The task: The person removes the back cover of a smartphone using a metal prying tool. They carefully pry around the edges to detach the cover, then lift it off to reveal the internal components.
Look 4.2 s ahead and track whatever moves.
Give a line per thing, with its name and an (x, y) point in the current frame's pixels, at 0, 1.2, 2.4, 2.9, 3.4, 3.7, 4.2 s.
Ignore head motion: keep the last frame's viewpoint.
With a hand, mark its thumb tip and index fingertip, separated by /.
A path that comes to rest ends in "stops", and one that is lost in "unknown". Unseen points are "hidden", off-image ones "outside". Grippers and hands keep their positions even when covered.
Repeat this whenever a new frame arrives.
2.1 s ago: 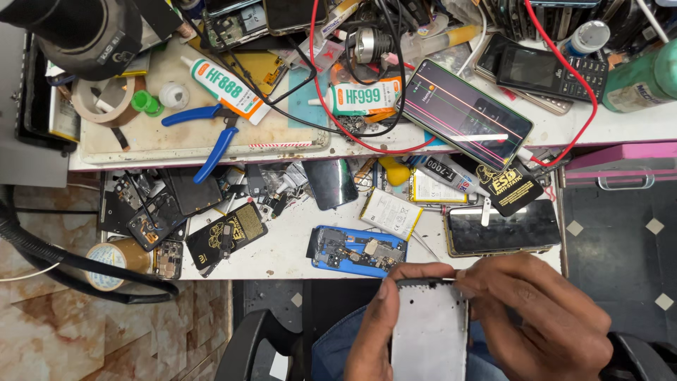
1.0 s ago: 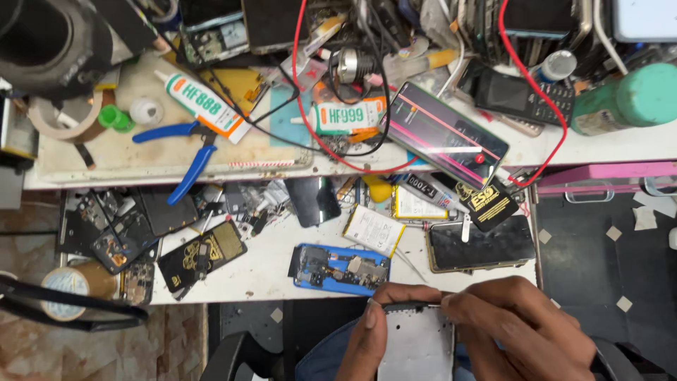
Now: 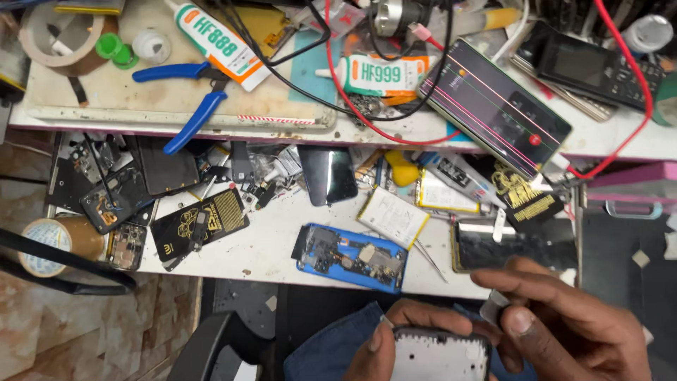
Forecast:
silver phone frame with black rim: (438, 366) (350, 278) (344, 278) (373, 281) (406, 263) (406, 267) (403, 274)
small metal prying blade: (493, 308) (449, 221) hidden (435, 247) (429, 261) (393, 240) (392, 239)
left hand: (372, 315)/(452, 325) (317, 221)/(366, 218) (309, 205)/(363, 208) (324, 216)/(390, 220) (355, 210)/(420, 201) (362, 214)/(422, 206) (356, 214)/(417, 206)
right hand: (508, 308)/(494, 285) (463, 227)/(454, 218) (436, 333)/(425, 303) (447, 261)/(446, 238) (434, 266)/(443, 250) (402, 248)/(411, 235) (403, 243)/(408, 233)

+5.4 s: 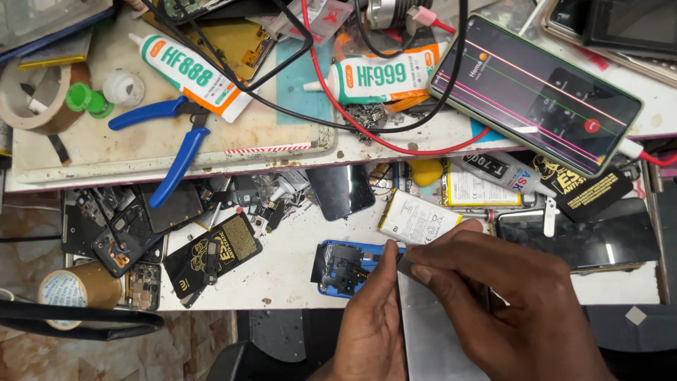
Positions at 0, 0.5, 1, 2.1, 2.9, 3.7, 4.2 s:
silver phone frame with black rim: (436, 333) (427, 329) (418, 323) (421, 308) (413, 304) (407, 316) (413, 302)
left hand: (382, 252)/(410, 225) (382, 261)/(411, 249) (378, 260)/(404, 242) (378, 242)/(462, 221) (364, 231)/(445, 210) (371, 244)/(442, 225) (365, 231)/(439, 212)
right hand: (427, 272)/(418, 254) (427, 261)/(430, 241) (426, 283)/(419, 275) (431, 299)/(420, 295) (398, 316)/(386, 308) (424, 289)/(416, 285) (413, 314)/(413, 305)

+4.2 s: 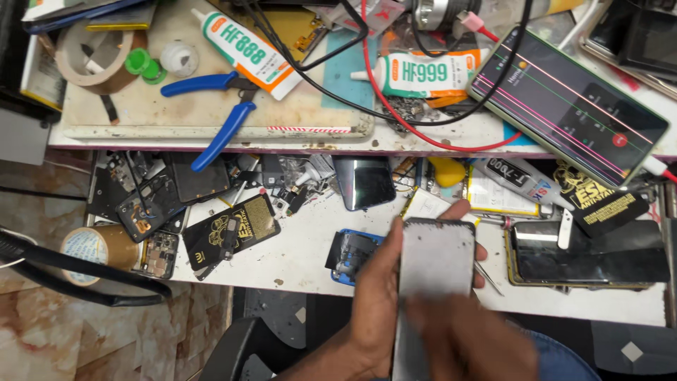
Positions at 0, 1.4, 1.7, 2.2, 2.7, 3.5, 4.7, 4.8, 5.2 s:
left hand: (393, 218)/(466, 208) (394, 207)/(456, 237) (399, 209)/(464, 242) (406, 212)/(468, 246) (417, 222)/(468, 241) (391, 211)/(477, 240) (391, 214)/(468, 235) (387, 211)/(474, 229) (381, 216)/(470, 242)
right hand: (427, 306)/(428, 298) (532, 279)/(510, 267) (613, 268)/outside outside outside (564, 265)/(585, 221) (557, 240)/(565, 236) (570, 224)/(572, 208) (580, 219)/(597, 175)

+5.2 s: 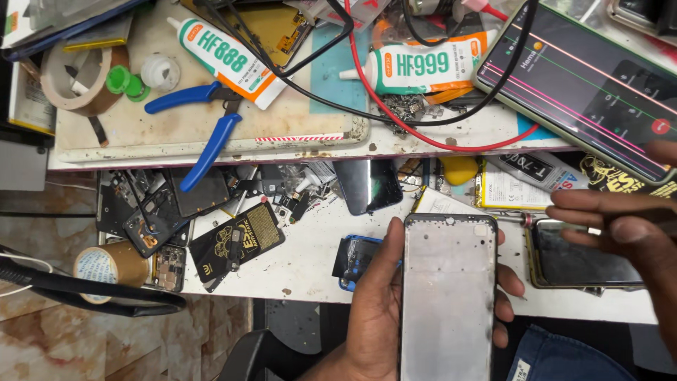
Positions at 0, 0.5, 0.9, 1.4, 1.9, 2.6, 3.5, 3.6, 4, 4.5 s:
silver phone frame with black rim: (447, 309) (456, 312) (472, 328) (460, 313) (463, 319) (459, 326) (448, 311) (445, 310) (445, 317) (452, 322)
small metal prying blade: hidden hidden hidden hidden (461, 274) (440, 303) hidden hidden hidden hidden
left hand: (389, 219)/(488, 246) (406, 233)/(490, 253) (426, 252)/(443, 235) (413, 225)/(508, 250) (417, 235)/(497, 256) (415, 239)/(495, 257) (392, 222)/(483, 244) (390, 219)/(479, 244) (386, 217)/(480, 239) (372, 228)/(480, 258)
right hand: (621, 211)/(644, 158) (522, 296)/(498, 270) (503, 286)/(491, 256) outside/(442, 361) (481, 296)/(480, 256) (468, 330)/(466, 307) (477, 339)/(473, 301) (465, 360)/(462, 327) (534, 325)/(539, 309) (538, 280)/(524, 260)

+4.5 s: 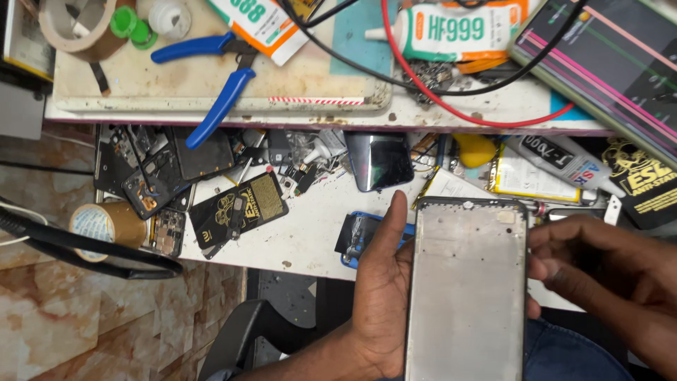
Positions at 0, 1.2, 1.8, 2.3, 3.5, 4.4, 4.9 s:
silver phone frame with black rim: (468, 307) (535, 322) (496, 282) (498, 291) (504, 290) (478, 300) (468, 279)
left hand: (388, 205)/(504, 244) (530, 312)/(534, 289) (490, 273)/(481, 249) (494, 277)/(476, 247) (479, 234)/(487, 238) (484, 237)/(492, 258) (451, 214)/(472, 215)
right hand: (550, 273)/(537, 252) (574, 247)/(551, 279) (524, 278)/(525, 280) (521, 282)/(526, 274) (572, 235)/(555, 226) (544, 263)/(544, 278) (619, 241)/(591, 209)

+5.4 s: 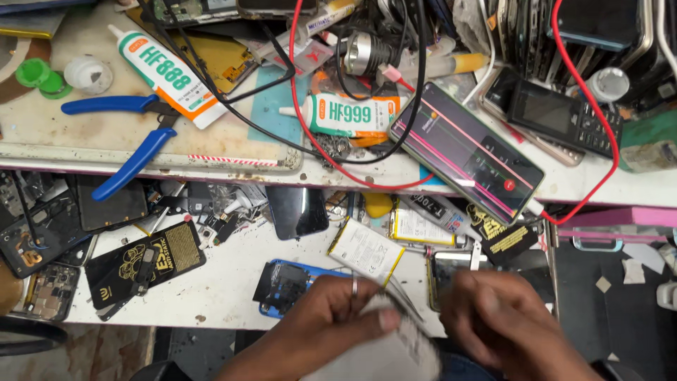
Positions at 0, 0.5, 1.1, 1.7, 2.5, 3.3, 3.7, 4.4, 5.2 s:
silver phone frame with black rim: (381, 357) (375, 343) (348, 239) (357, 350) (356, 335) (379, 347) (384, 350) (381, 368) (380, 336)
small metal prying blade: hidden hidden hidden (396, 289) (421, 274) (407, 276) (401, 286) (399, 312) (387, 299)
left hand: (396, 321)/(397, 324) (378, 296)/(389, 292) (259, 219)/(361, 225) (334, 255)/(410, 294) (316, 254)/(383, 262) (323, 264)/(397, 296) (337, 280)/(394, 292) (358, 293)/(389, 307) (343, 271)/(397, 266)
right hand: (485, 285)/(468, 324) (416, 308)/(411, 315) (400, 300)/(393, 320) (412, 287)/(409, 296) (418, 288)/(409, 275) (415, 289)/(409, 272) (414, 303)/(415, 281) (418, 329)/(424, 305) (397, 310)/(393, 291)

